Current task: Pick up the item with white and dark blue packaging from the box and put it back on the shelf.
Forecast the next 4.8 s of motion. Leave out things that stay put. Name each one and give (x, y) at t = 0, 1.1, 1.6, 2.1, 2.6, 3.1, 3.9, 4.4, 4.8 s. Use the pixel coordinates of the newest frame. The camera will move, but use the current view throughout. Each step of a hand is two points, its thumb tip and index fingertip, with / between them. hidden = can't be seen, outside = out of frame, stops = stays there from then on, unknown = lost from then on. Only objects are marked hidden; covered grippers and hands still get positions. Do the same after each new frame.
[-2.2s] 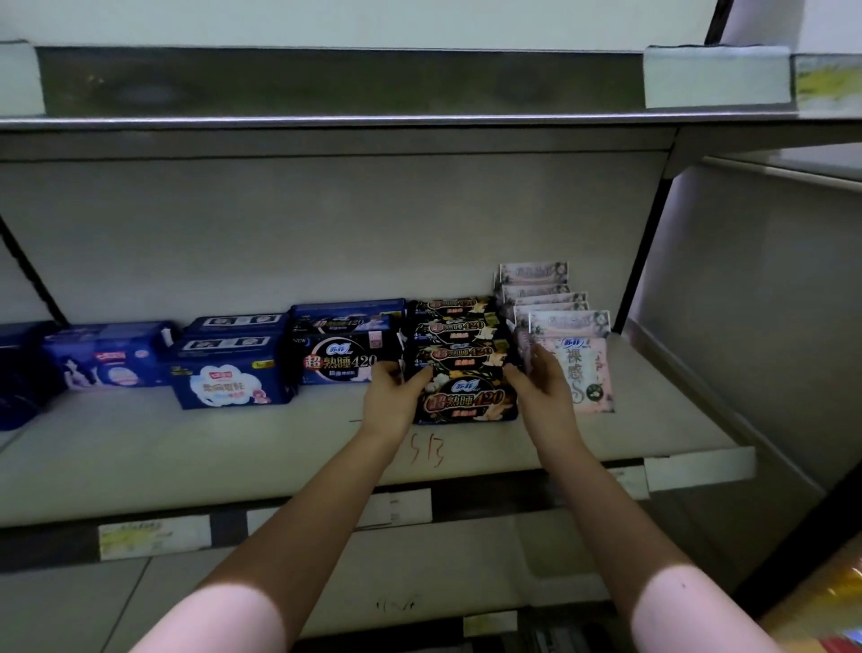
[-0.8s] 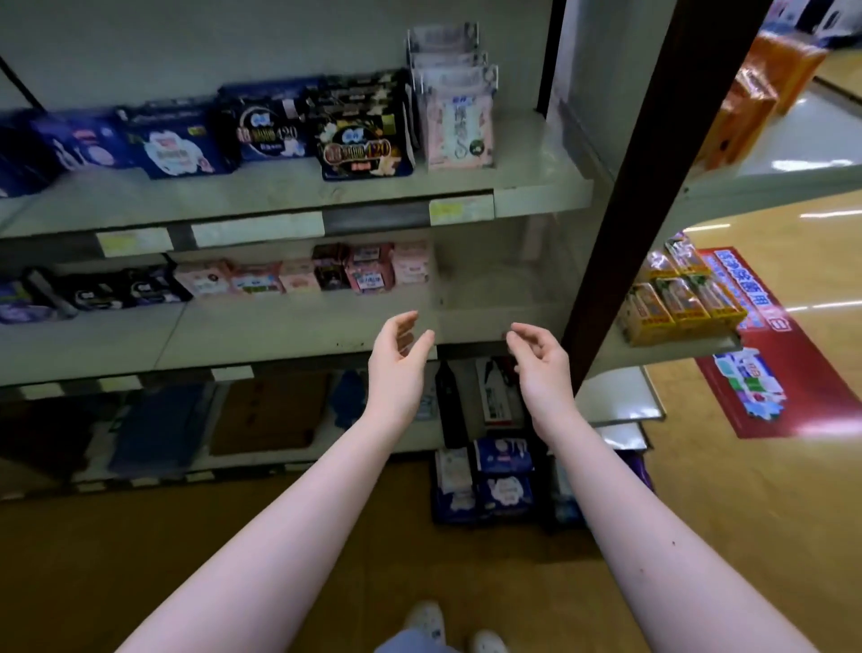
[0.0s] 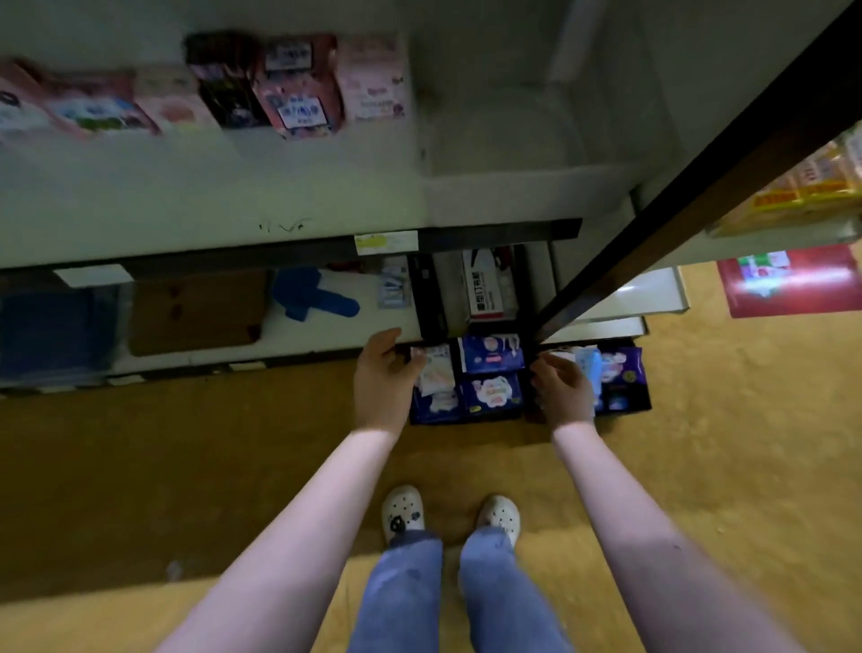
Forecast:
white ABC pad pack: (434, 368) (435, 367) (437, 377) (422, 369) (308, 295) outside hidden hidden hidden
blue pad pack with woman figure: (490, 353) (488, 355) (497, 363) (499, 363) (442, 295) (371, 155) hidden hidden hidden
left hand: (421, 354)/(401, 329) (436, 372)/(419, 374) (426, 376)/(419, 382) (418, 371)/(396, 359) (289, 294)/(277, 273) outside unknown
right hand: (535, 360)/(535, 356) (484, 358)/(489, 366) (494, 374)/(499, 374) (502, 376)/(512, 371) (440, 321)/(451, 300) (376, 34)/(319, 79) unknown

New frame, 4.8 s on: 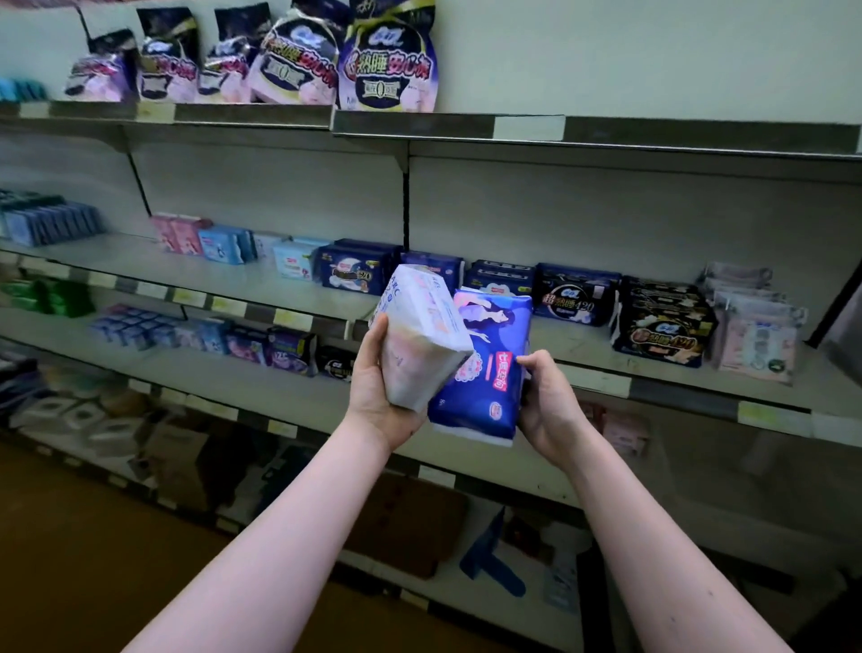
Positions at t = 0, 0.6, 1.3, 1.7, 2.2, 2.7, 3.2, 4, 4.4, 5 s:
white ABC pad pack: (420, 338) (396, 296) (379, 240) (363, 225) (361, 235) (369, 237) (375, 244) (363, 277) (325, 280) (197, 259)
blue pad pack with woman figure: (485, 364) (456, 320) (434, 280) (427, 265) (432, 278) (429, 282) stops
left hand: (396, 313)/(438, 313) (374, 277)/(406, 278) (368, 221)/(387, 231) (352, 210)/(377, 214) (350, 219)/(379, 228) (359, 222)/(386, 231) (370, 235)/(383, 234) (363, 261)/(374, 272) (325, 262)/(334, 276) (181, 244)/(180, 236)
right hand: (507, 357)/(486, 353) (446, 335)/(475, 330) (430, 294)/(445, 271) (416, 277)/(442, 255) (427, 281)/(451, 257) (426, 283)/(452, 261) (428, 284)/(450, 261) (380, 268)/(383, 271) (340, 276)/(345, 279) (214, 253)/(222, 250)

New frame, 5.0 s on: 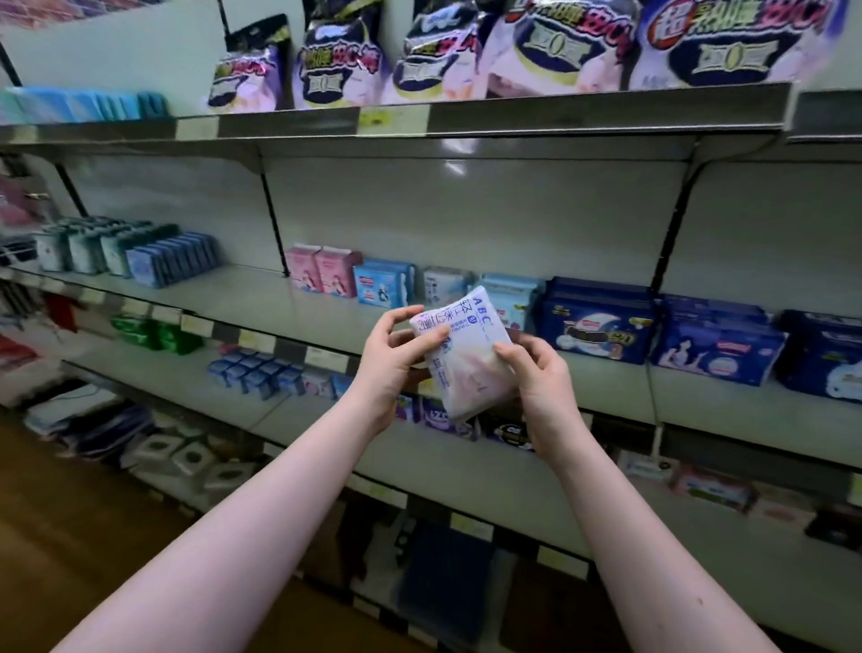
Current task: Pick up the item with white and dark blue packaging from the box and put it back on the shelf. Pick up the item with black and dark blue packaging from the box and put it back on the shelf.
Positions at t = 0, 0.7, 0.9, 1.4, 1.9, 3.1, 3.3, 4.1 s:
white ABC pad pack: (466, 353) (405, 310) (414, 292) stops
left hand: (451, 333)/(429, 312) (376, 301)/(359, 291) (392, 286)/(380, 280) (398, 282)/(394, 290) (397, 284)/(402, 282) (401, 291)/(407, 289) (399, 291)/(396, 290) (654, 476)/(649, 474)
right hand: (493, 342)/(494, 333) (437, 316)/(449, 311) (444, 295)/(446, 296) (439, 294)/(442, 286) (428, 292)/(427, 287) (423, 289)/(424, 282) (425, 294)/(434, 285) (713, 527)/(726, 510)

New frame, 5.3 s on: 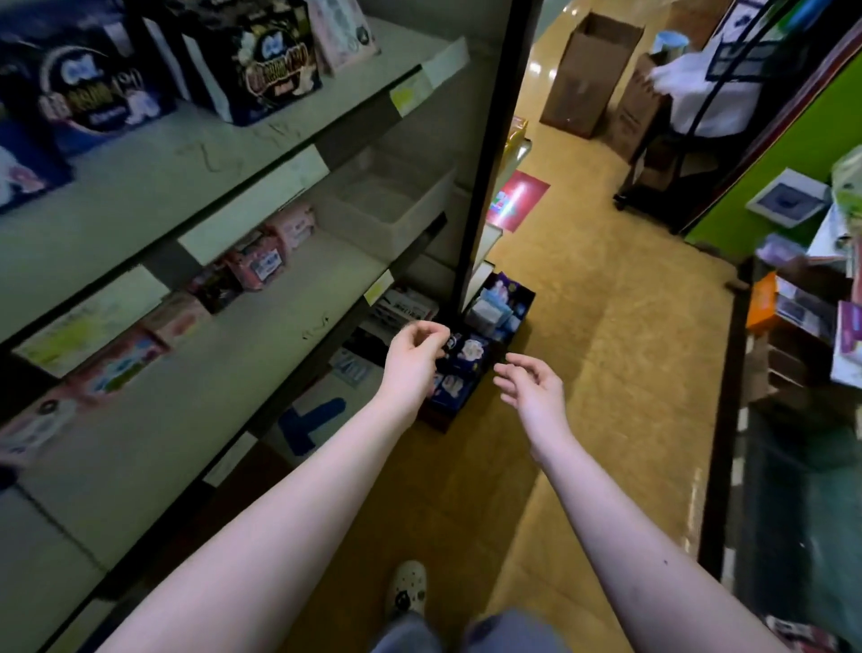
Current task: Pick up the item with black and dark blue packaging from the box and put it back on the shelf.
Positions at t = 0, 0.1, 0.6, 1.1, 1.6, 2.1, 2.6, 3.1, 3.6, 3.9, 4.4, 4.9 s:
black and dark blue 420 pad pack: hidden (448, 338) (448, 338) (448, 338) (446, 333) (442, 349) (459, 329) (477, 280) (450, 259) (391, 295) (262, 368) (104, 543)
dark blue pad pack with white cloud: (470, 351) (470, 351) (470, 351) (470, 351) (474, 348) (470, 357) (490, 339) (521, 286) (500, 259) (449, 275) (329, 295) (177, 373)
left hand: (444, 325)/(447, 328) (437, 313)/(439, 317) (486, 280)/(483, 282) (476, 297)/(464, 295) (451, 337)/(430, 343) (437, 350)/(428, 361) (462, 328)/(449, 337) (490, 283)/(470, 281) (487, 263)/(431, 255) (382, 273)/(359, 283) (270, 339)/(262, 349) (74, 507)/(20, 516)
right hand: (511, 363)/(505, 354) (512, 350)/(506, 342) (547, 299)/(541, 296) (526, 313)/(523, 312) (480, 347)/(488, 354) (469, 352)/(475, 360) (489, 331)/(502, 338) (526, 278)/(539, 277) (502, 244)/(509, 241) (449, 261)/(448, 260) (322, 277)/(323, 297) (143, 360)/(163, 387)

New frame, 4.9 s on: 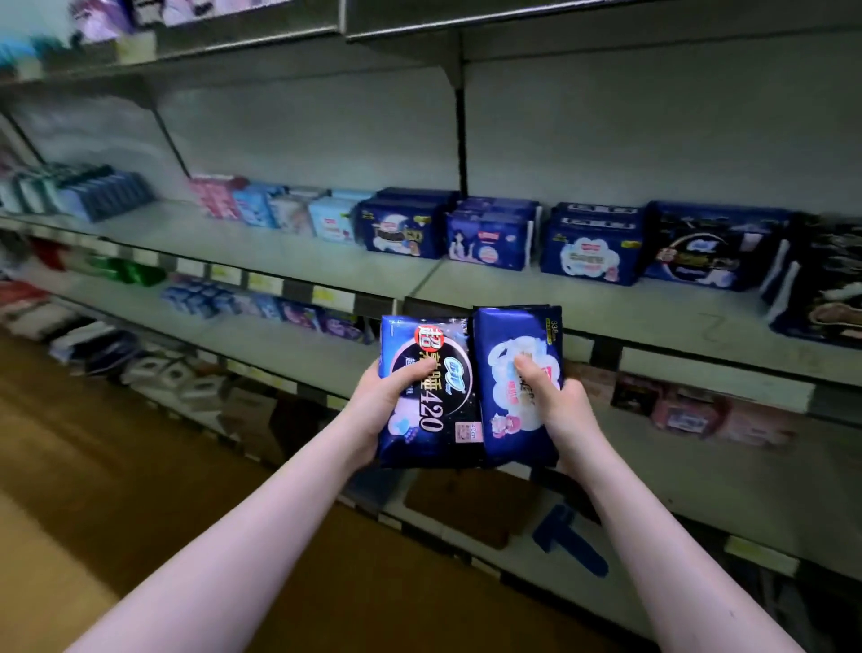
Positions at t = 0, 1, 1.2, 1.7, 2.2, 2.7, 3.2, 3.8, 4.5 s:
black and dark blue 420 pad pack: (428, 390) (56, 304) (71, 285) (156, 215) (206, 177) (271, 188) (376, 196) (484, 221) (515, 233)
dark blue pad pack with white cloud: (520, 384) (208, 309) (210, 293) (206, 218) (289, 210) (329, 220) (470, 225) (567, 255) (585, 266)
left hand: (437, 369)/(434, 359) (40, 285)/(112, 274) (63, 269)/(120, 260) (140, 205)/(191, 202) (189, 156)/(240, 162) (257, 169)/(282, 170) (363, 172)/(395, 180) (474, 190)/(510, 204) (501, 207)/(532, 215)
right hand: (510, 361)/(504, 378) (192, 320)/(229, 290) (197, 302)/(229, 276) (203, 246)/(201, 224) (282, 232)/(315, 205) (325, 242)/(355, 201) (475, 235)/(519, 211) (590, 260)/(631, 230) (605, 272)/(642, 248)

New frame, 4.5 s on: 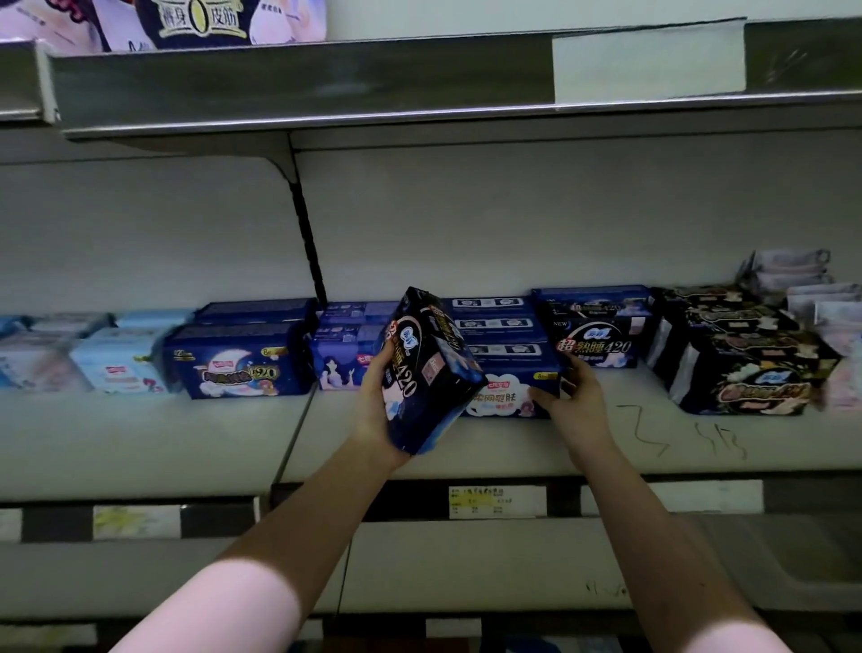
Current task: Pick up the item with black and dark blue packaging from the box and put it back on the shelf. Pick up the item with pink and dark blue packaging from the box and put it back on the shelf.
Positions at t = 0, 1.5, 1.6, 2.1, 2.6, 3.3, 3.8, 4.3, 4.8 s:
black and dark blue 420 pad pack: (428, 372) (637, 341) (646, 324) (635, 310) (615, 331) (607, 356) (617, 355) (608, 358) (608, 358)
left hand: (402, 340)/(443, 343) (635, 311)/(616, 279) (641, 300)/(621, 272) (676, 286)/(604, 261) (602, 319)/(567, 307) (614, 341)/(587, 343) (623, 333)/(583, 314) (661, 398)/(629, 371) outside/(742, 589)
right hand: (531, 389)/(558, 352) (690, 346)/(698, 315) (708, 325)/(728, 302) (678, 289)/(685, 269) (669, 317)/(667, 297) (653, 331)/(649, 317) (662, 349)/(665, 311) (711, 418)/(705, 382) outside/(843, 636)

